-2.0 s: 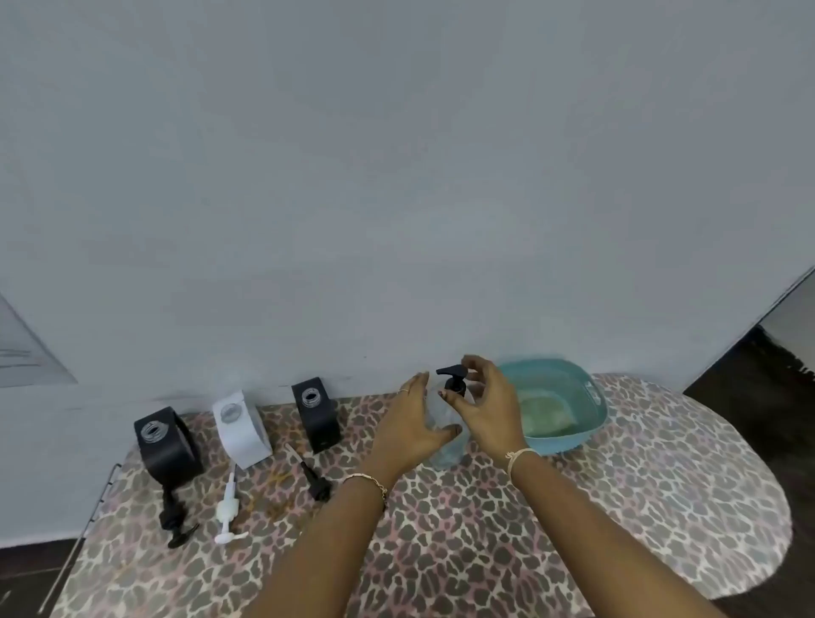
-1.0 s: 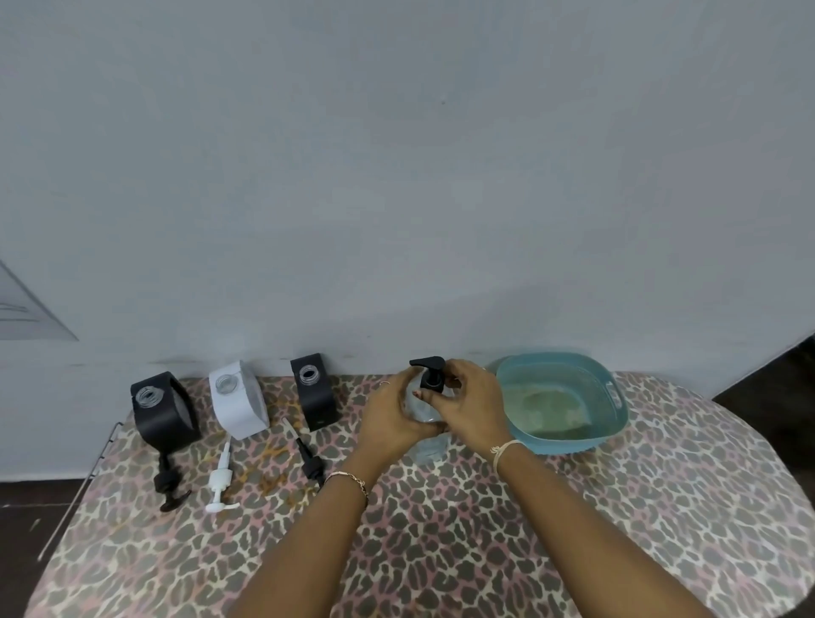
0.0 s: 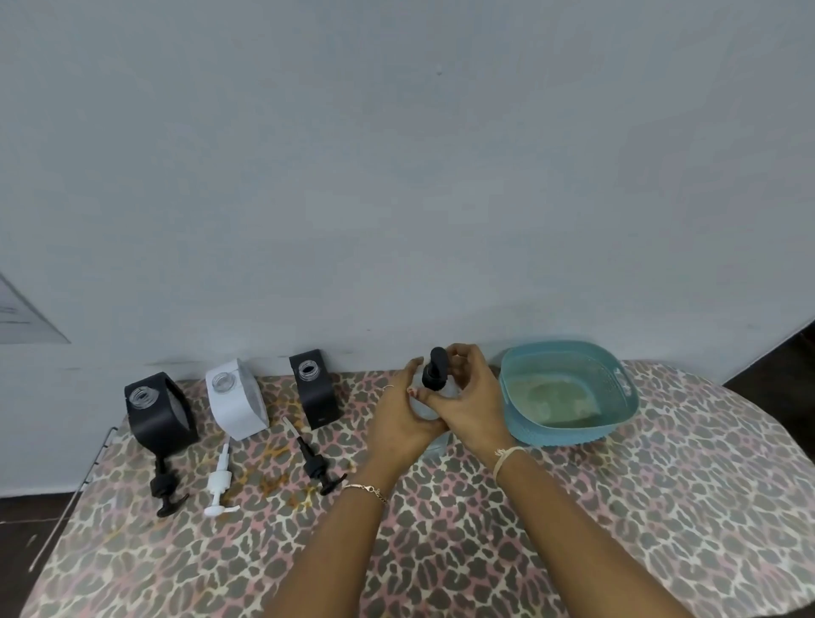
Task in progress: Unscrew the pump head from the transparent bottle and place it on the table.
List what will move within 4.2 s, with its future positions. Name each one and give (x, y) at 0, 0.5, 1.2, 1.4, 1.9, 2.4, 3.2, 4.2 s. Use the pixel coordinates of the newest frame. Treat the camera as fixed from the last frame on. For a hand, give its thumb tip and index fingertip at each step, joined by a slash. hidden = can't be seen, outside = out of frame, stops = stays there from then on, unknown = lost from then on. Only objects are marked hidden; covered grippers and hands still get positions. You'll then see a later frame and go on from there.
transparent plastic bottle: (433, 410) (430, 429) (430, 440) (430, 437) (429, 439) (430, 442) (429, 438) (434, 443)
black pump head with long tube: (436, 370) (439, 365) (435, 375) (435, 378) (431, 386) (435, 374) (444, 355) (636, 379)
left hand: (467, 419)/(429, 363) (463, 418)/(434, 363) (455, 414)/(427, 373) (455, 413)/(423, 370) (451, 415)/(421, 374) (464, 420)/(422, 372) (464, 419)/(423, 370) (444, 428)/(417, 400)
right hand: (411, 389)/(440, 355) (419, 378)/(446, 361) (431, 382)/(438, 367) (415, 390)/(447, 370) (403, 397)/(419, 371) (415, 386)/(427, 366) (424, 370)/(438, 347) (600, 357)/(615, 351)

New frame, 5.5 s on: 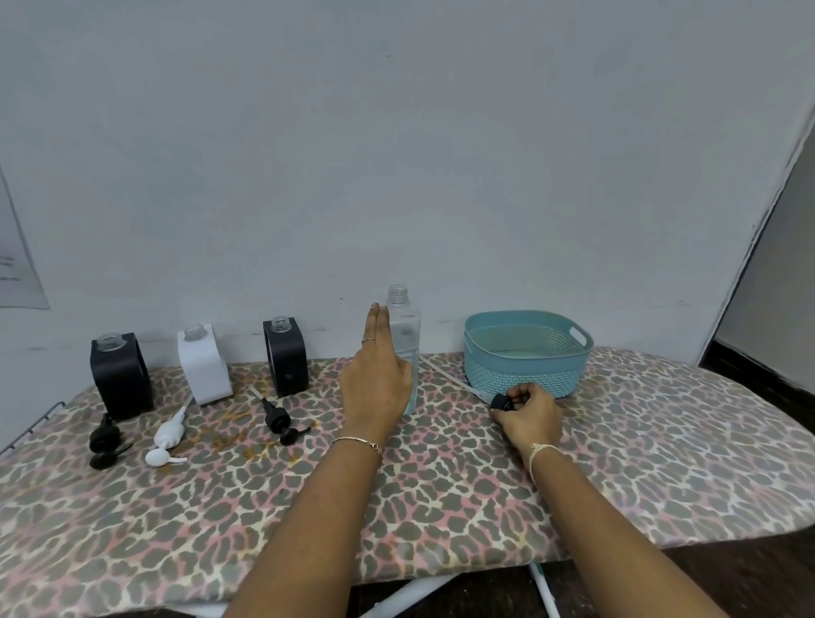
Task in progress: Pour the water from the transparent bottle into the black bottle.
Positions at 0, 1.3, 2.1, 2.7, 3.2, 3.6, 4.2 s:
transparent plastic bottle: (404, 349) (395, 349) (405, 348) (433, 358) (425, 367) stops
black square dispenser bottle: (287, 356) (284, 343) (309, 350) (360, 381) stops
left hand: (397, 355)/(379, 305) (300, 344)/(254, 316) (318, 349)/(297, 336) (370, 383)/(344, 364) (372, 386)/(343, 348) (376, 384)/(345, 354) (375, 384)/(347, 355)
right hand: (490, 412)/(507, 398) (354, 371)/(420, 327) (380, 357)/(414, 338) (417, 384)/(441, 343) (423, 393)/(429, 338) (431, 391)/(423, 336) (439, 379)/(419, 330)

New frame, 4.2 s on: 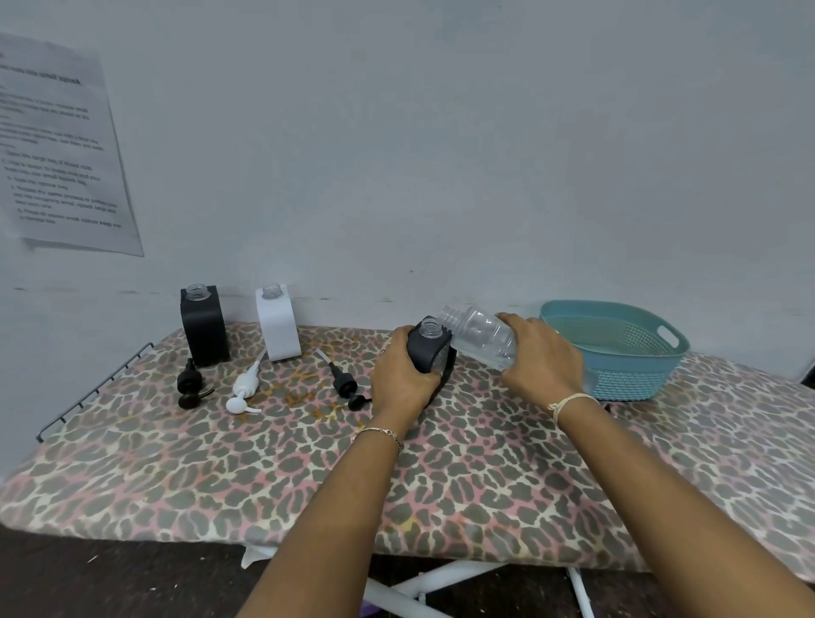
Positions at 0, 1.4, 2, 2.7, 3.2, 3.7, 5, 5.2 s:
transparent plastic bottle: (504, 347) (510, 337) stops
left hand: (447, 361)/(420, 329) (444, 367)/(419, 332) (439, 389)/(418, 336) (435, 396)/(417, 336) stops
right hand: (516, 365)/(498, 311) (527, 343)/(496, 296) (515, 341)/(494, 297) (519, 338)/(495, 298) (521, 339)/(499, 302) (518, 337)/(496, 302) stops

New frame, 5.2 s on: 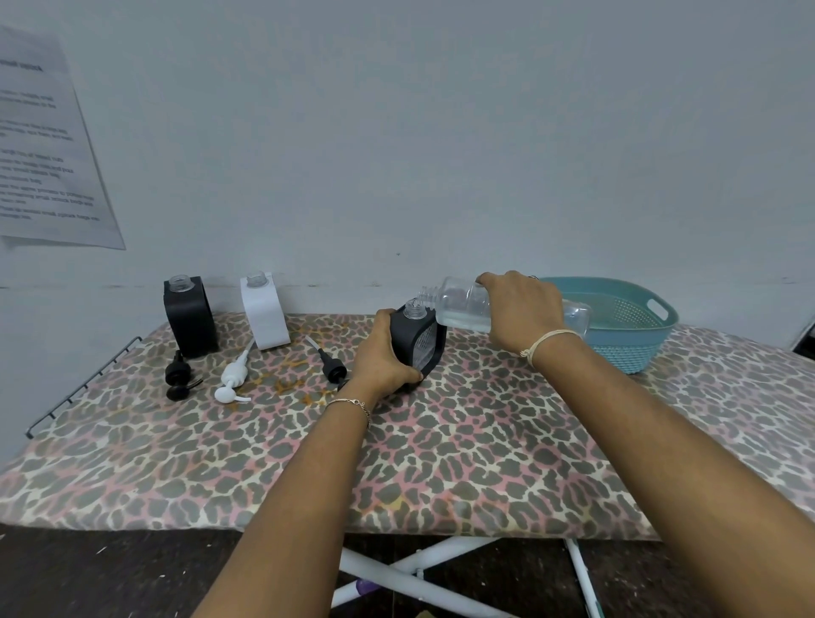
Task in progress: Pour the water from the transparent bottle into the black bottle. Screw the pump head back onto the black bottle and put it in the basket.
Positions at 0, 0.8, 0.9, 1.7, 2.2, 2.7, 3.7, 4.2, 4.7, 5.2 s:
transparent plastic bottle: (499, 310) (499, 308) (499, 308) (499, 307) (500, 308) (489, 328) (498, 326) stops
black pump head with short tube: (334, 370) (334, 370) (334, 370) (334, 370) (334, 370) (334, 370) (334, 370) (334, 370) (335, 372) (338, 332)
left hand: (422, 375)/(402, 321) (420, 375)/(401, 325) (419, 376)/(401, 323) (423, 375)/(401, 322) (422, 375)/(401, 321) (423, 374)/(402, 320) (422, 372)/(401, 322) (433, 373)/(393, 314) (314, 371)/(339, 333) (326, 339)/(340, 309)
right hand: (503, 310)/(483, 280) (506, 303)/(482, 276) (506, 301)/(482, 276) (506, 301)/(483, 276) (506, 301)/(483, 276) (503, 340)/(487, 299) (469, 330)/(514, 308) (474, 350)/(526, 325) (382, 383)/(448, 337) (373, 352)/(442, 321)

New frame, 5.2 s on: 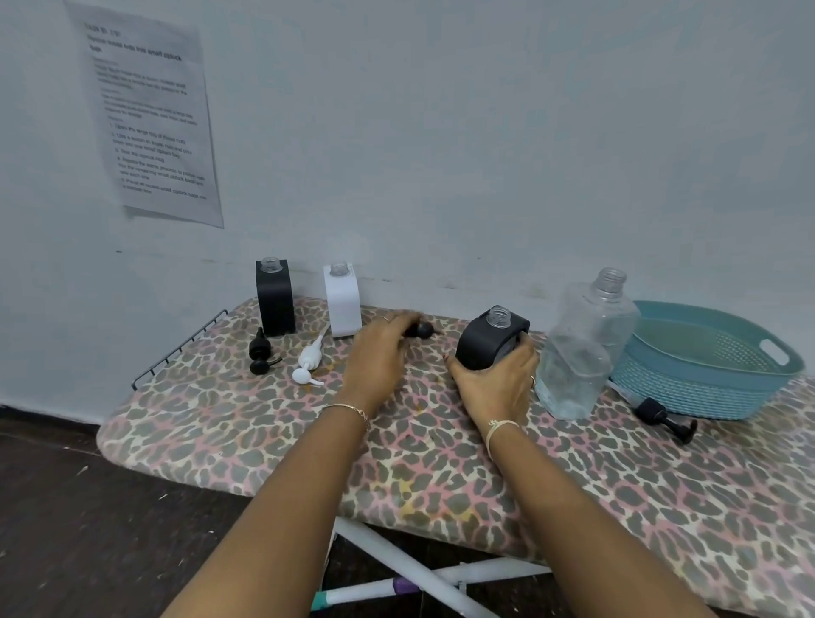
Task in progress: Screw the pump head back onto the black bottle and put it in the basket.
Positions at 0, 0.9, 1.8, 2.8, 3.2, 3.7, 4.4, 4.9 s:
black square dispenser bottle: (492, 344) (477, 366) stops
black pump head with short tube: (415, 330) (456, 233) (482, 317) stops
left hand: (403, 335)/(420, 308) (461, 234)/(456, 224) (504, 325)/(485, 314) (505, 320)/(481, 312) (502, 321)/(486, 313) (507, 328)/(483, 316) (501, 329)/(482, 317) (507, 323)/(474, 316)
right hand: (448, 355)/(522, 333) (470, 387)/(496, 350) (475, 395)/(505, 364) (486, 390)/(519, 352) (485, 390)/(519, 351) (486, 391)/(517, 353) (496, 388)/(516, 350) (496, 389)/(515, 350)

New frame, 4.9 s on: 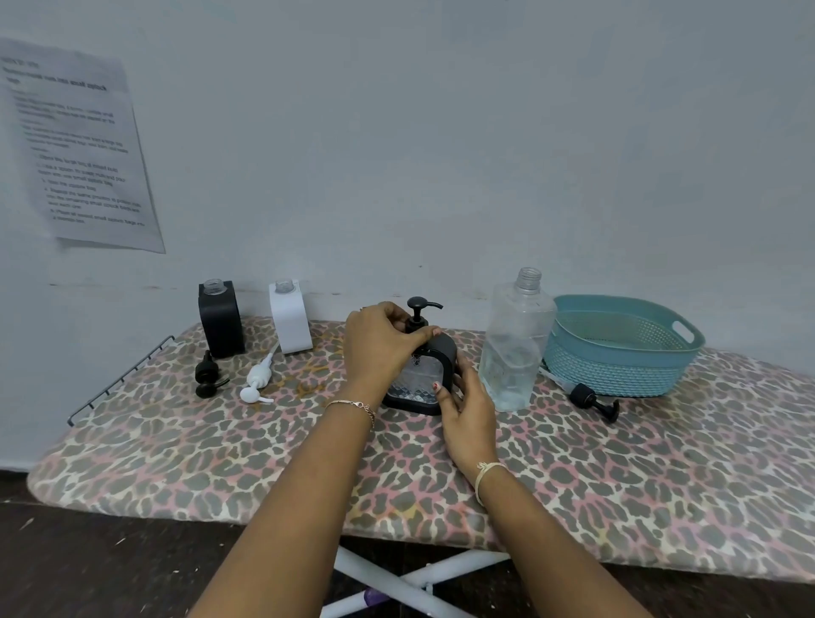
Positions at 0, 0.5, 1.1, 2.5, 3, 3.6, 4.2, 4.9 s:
black square dispenser bottle: (419, 373) (416, 373) (416, 373) (472, 395) (623, 386) (674, 297) (643, 328) (646, 330)
black pump head with short tube: (418, 317) (416, 319) (417, 318) (471, 323) (635, 310) (700, 240) (656, 295) (666, 301)
left hand: (440, 324)/(411, 321) (427, 331)/(417, 318) (437, 330)/(416, 317) (486, 340)/(480, 327) (596, 347)/(564, 313) (617, 350)/(594, 321) (608, 344)/(608, 346) (609, 346)/(606, 348)
right hand: (439, 388)/(454, 350) (438, 388)/(455, 350) (440, 386)/(456, 350) (461, 382)/(487, 347) (611, 366)/(648, 335) (673, 278)/(720, 252) (635, 316)/(674, 314) (639, 315)/(687, 319)

